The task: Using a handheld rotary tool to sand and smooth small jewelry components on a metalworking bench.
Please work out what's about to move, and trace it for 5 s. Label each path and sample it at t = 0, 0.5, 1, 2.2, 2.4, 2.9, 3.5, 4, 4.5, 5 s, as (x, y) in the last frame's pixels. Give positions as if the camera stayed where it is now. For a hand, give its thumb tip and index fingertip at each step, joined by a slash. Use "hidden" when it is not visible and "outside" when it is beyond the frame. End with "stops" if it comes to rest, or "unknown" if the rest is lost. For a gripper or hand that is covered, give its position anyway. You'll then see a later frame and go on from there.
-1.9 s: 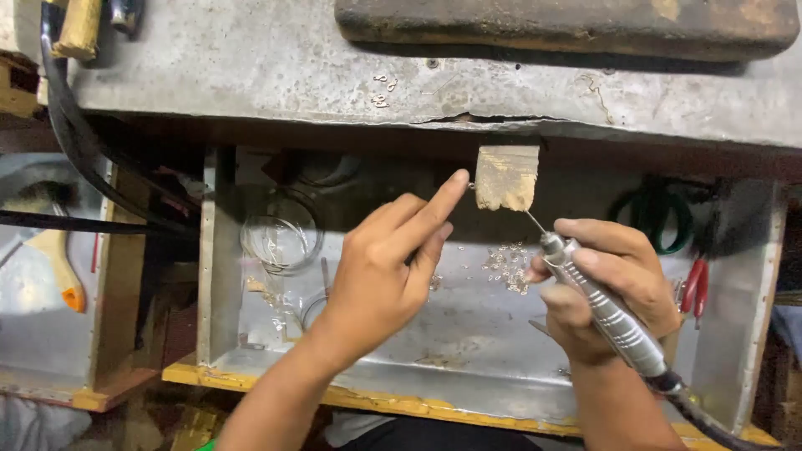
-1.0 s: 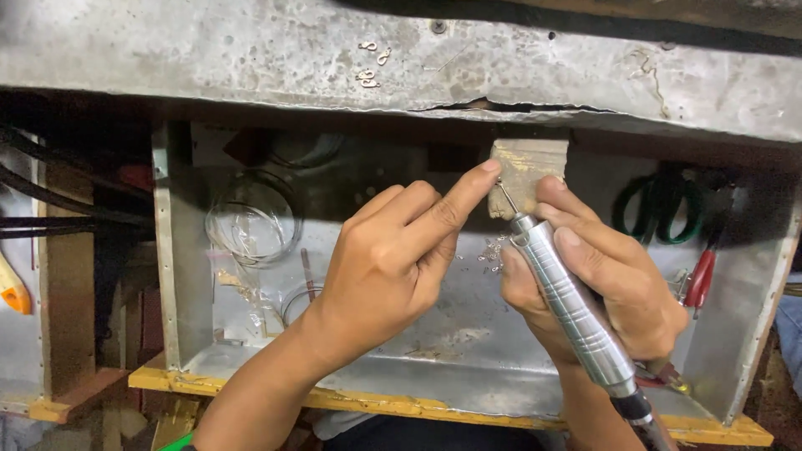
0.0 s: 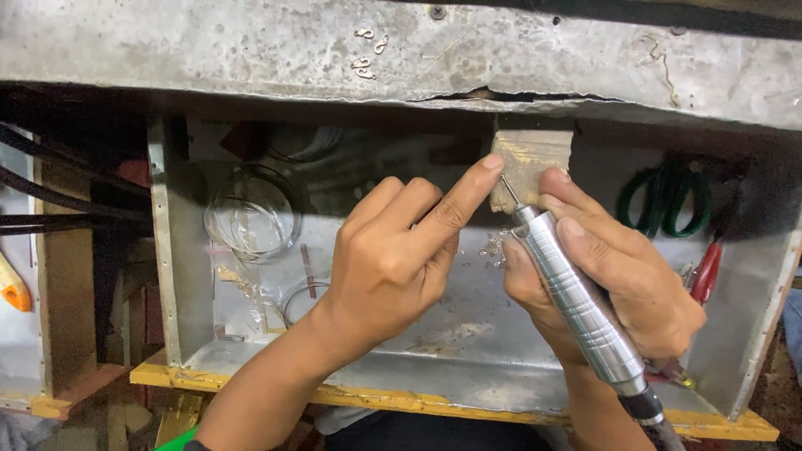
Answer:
silver rotary tool handpiece: (578, 301) (583, 301) (583, 301) (583, 300) (580, 300) (597, 303) (602, 308) (603, 314) (539, 346) (529, 358)
dark flat-nose pliers: hidden hidden hidden hidden hidden hidden (273, 131) (390, 249) (379, 245) (370, 277)
left hand: (434, 200)/(489, 165) (433, 196)/(492, 163) (429, 197)/(493, 163) (430, 196)/(494, 163) (434, 197)/(495, 161) (430, 199)/(480, 159) (297, 198)/(312, 112) (391, 273)/(394, 274) (405, 271)/(403, 278) (455, 340)/(431, 320)
right hand: (511, 245)/(568, 226) (510, 235)/(563, 228) (504, 242)/(562, 232) (504, 244)/(565, 229) (503, 239)/(561, 228) (511, 234)/(576, 231) (520, 227)/(575, 233) (526, 277)/(586, 248) (470, 301)/(466, 318) (449, 358)/(448, 340)

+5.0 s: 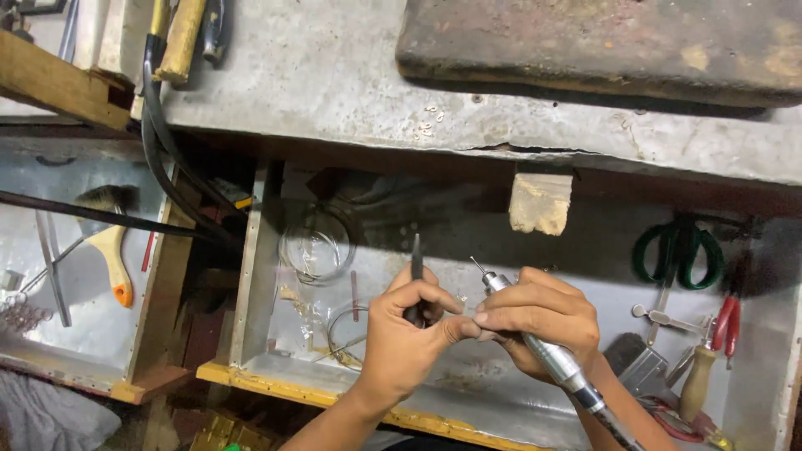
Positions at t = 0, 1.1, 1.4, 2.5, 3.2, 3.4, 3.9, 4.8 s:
silver rotary tool handpiece: (539, 336) (596, 327) (625, 350) (589, 292) stops
dark flat-nose pliers: (416, 273) (487, 236) (506, 226) hidden (478, 221) stops
small silver jewelry link: hidden (527, 288) (509, 229) hidden hidden hidden hidden hidden
left hand: (480, 325)/(461, 314) (475, 307)/(516, 278) (462, 266)/(496, 220) (463, 225)/(517, 195) (468, 217)/(520, 197) stops
right hand: (475, 333)/(475, 320) (537, 288)/(532, 285) (592, 337)/(590, 314) (527, 253)/(573, 243) (529, 254)/(574, 244) (529, 250)/(574, 246) stops

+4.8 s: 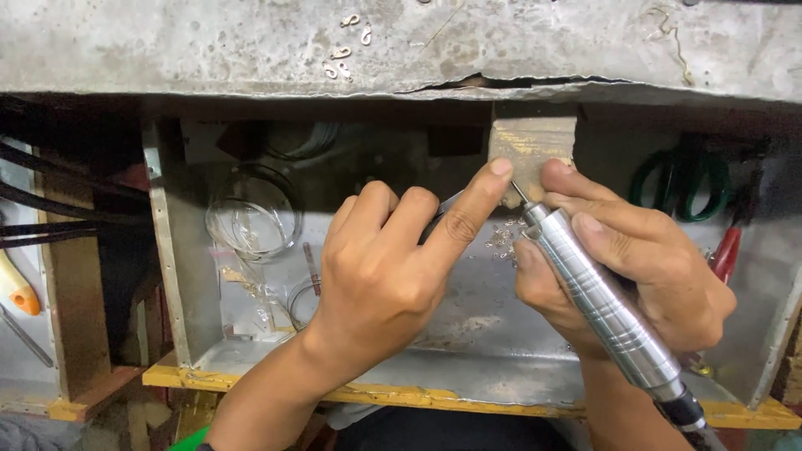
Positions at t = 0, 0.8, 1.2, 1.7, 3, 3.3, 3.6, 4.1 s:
silver rotary tool handpiece: (603, 298) (614, 301) (610, 288) (619, 292) (530, 334) (539, 339) (567, 320) (569, 322)
dark flat-nose pliers: (441, 209) (440, 206) (308, 189) (371, 211) (390, 271) (394, 268) (434, 325) (477, 303)
small silver jewelry link: hidden hidden hidden hidden hidden (458, 300) (493, 281) (493, 289)
left hand: (420, 199)/(498, 165) (428, 205)/(495, 164) (323, 170)/(304, 53) (394, 245)/(396, 236) (443, 298)/(451, 297) (453, 305)/(461, 301) (428, 342)/(424, 277) (429, 325)/(477, 297)
right hand: (514, 230)/(578, 229) (517, 226)/(586, 227) (530, 217)/(586, 222) (542, 270)/(593, 242) (442, 319)/(454, 306) (453, 317)/(464, 298) (489, 287)/(502, 279) (485, 296)/(499, 285)

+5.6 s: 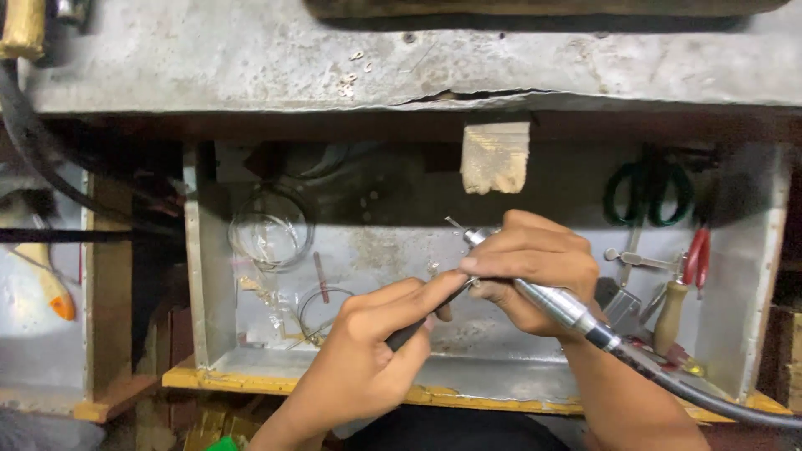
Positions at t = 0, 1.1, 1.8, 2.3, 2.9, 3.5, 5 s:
silver rotary tool handpiece: (545, 294) (527, 266) (568, 164) stops
dark flat-nose pliers: (420, 321) (384, 256) (387, 200) (424, 195) (405, 217) (449, 248) (532, 265)
red-handled cutters: (697, 253) (697, 253) (694, 255) (692, 256) (693, 260) (710, 326) (570, 289)
small silver jewelry link: (474, 281) hidden hidden (504, 258) (484, 265) (510, 289) hidden
left hand: (421, 324)/(465, 272) (414, 275)/(417, 274) (484, 251)/(472, 254) (490, 260)/(501, 253) (452, 249)/(459, 252) (431, 248)/(493, 277) (535, 268)/(553, 285)
right hand: (469, 292)/(462, 269) (472, 244)/(497, 249) (659, 213)/(642, 212) (714, 257)/(714, 263) (701, 278)/(727, 288) (701, 405)/(701, 273) (532, 278)/(538, 244)

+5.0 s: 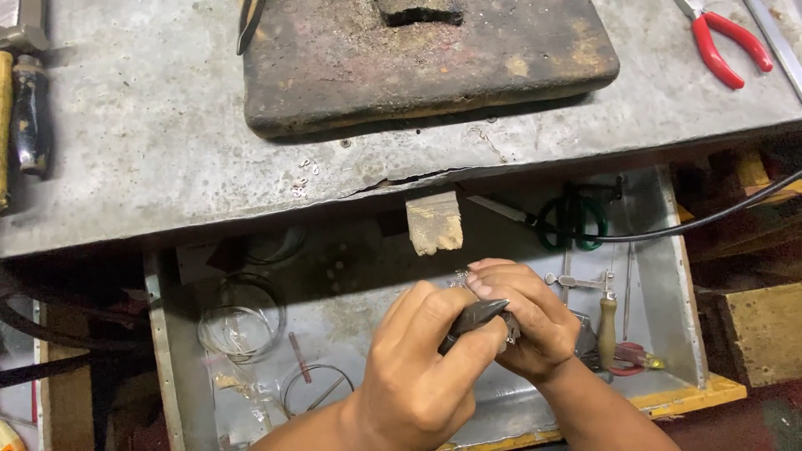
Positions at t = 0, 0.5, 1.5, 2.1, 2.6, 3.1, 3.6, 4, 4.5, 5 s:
dark flat-nose pliers: (471, 318) (474, 324) (481, 339) (482, 341) (470, 333) (462, 318) (462, 292) (488, 296) (439, 320) (385, 345)
red-handled cutters: (511, 328) (513, 334) (516, 339) (517, 340) (600, 278) (622, 316) (636, 342) stops
small silver jewelry link: hidden hidden hidden hidden hidden (516, 338) (504, 293) (489, 293) (487, 308) (429, 267)
left hand: (472, 322)/(493, 330) (469, 326)/(491, 335) (499, 333)/(486, 342) (496, 337)/(489, 348) (491, 324)/(474, 327) (494, 335)/(497, 331) (487, 323)/(495, 301) (441, 331)/(482, 293) (437, 351)/(486, 309) (393, 315)/(418, 262)
right hand: (483, 324)/(482, 292) (485, 315)/(484, 302) (495, 316)/(482, 298) (495, 317)/(486, 302) (582, 268)/(565, 251) (607, 298)/(608, 284) (516, 289)/(513, 286) (502, 288)/(504, 256) (494, 314)/(507, 283) (560, 244)/(549, 246)

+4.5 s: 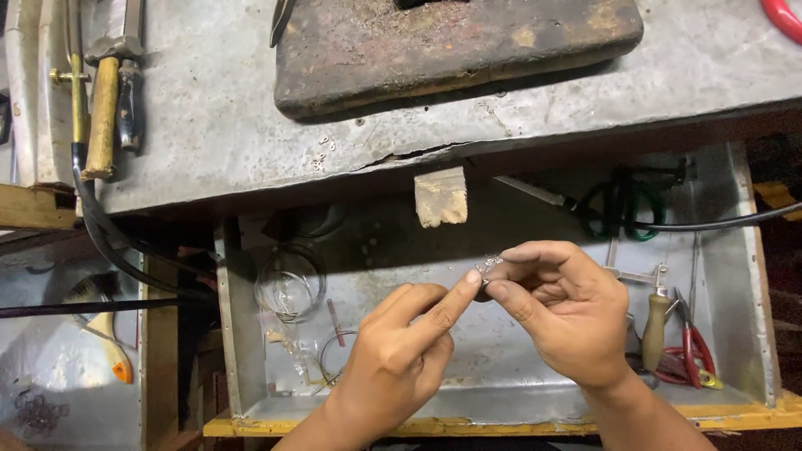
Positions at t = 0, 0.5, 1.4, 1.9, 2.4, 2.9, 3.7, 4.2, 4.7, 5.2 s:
silver rotary tool handpiece: (533, 190) (533, 190) (586, 252) (529, 321) (486, 273) (451, 267) stops
dark flat-nose pliers: (427, 284) (376, 302) (356, 276) (375, 260) hidden hidden hidden hidden hidden hidden
small silver jewelry link: (484, 281) (421, 235) (391, 209) (414, 202) (418, 204) (423, 205) hidden hidden hidden hidden
left hand: (433, 317)/(474, 278) (390, 278)/(406, 228) (380, 257)/(382, 205) (392, 232)/(402, 191) (388, 241)/(405, 191) (392, 244)/(410, 192) (387, 238)/(412, 192) (387, 235)/(413, 193) (386, 228)/(412, 191) (382, 230)/(412, 191)
right hand: (494, 288)/(509, 259) (598, 231)/(586, 233) (666, 278)/(647, 274) (570, 321)/(544, 310) (451, 265)/(480, 234) (430, 249)/(459, 235) (430, 248)/(455, 232) stops

